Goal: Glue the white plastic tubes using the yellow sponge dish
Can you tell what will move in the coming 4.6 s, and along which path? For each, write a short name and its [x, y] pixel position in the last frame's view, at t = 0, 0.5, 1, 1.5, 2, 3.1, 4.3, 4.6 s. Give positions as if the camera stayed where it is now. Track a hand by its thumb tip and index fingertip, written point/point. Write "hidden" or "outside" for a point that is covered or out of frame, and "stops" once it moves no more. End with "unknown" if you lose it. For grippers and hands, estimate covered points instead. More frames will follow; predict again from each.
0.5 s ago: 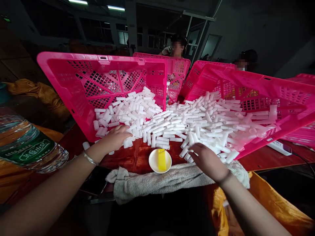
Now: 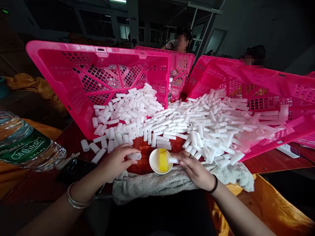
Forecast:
short white plastic cap: [134, 156] [141, 172] [153, 159] [156, 156] [155, 157] [155, 167] [173, 190] hidden
long white plastic tube: [174, 160] [168, 156] [168, 161] [169, 164] [169, 162] [176, 169] [183, 187] [200, 200]
left hand: [135, 157]/[139, 151] [139, 171]/[145, 169] [160, 179]/[156, 155] [163, 177]/[160, 150] [162, 176]/[159, 151] [154, 169]/[160, 161] [179, 192]/[178, 200] [200, 212]/[196, 196]
right hand: [180, 159]/[171, 152] [173, 160]/[167, 153] [173, 163]/[169, 161] [173, 167]/[172, 164] [175, 165]/[172, 160] [185, 171]/[182, 167] [185, 178]/[187, 189] [209, 189]/[213, 203]

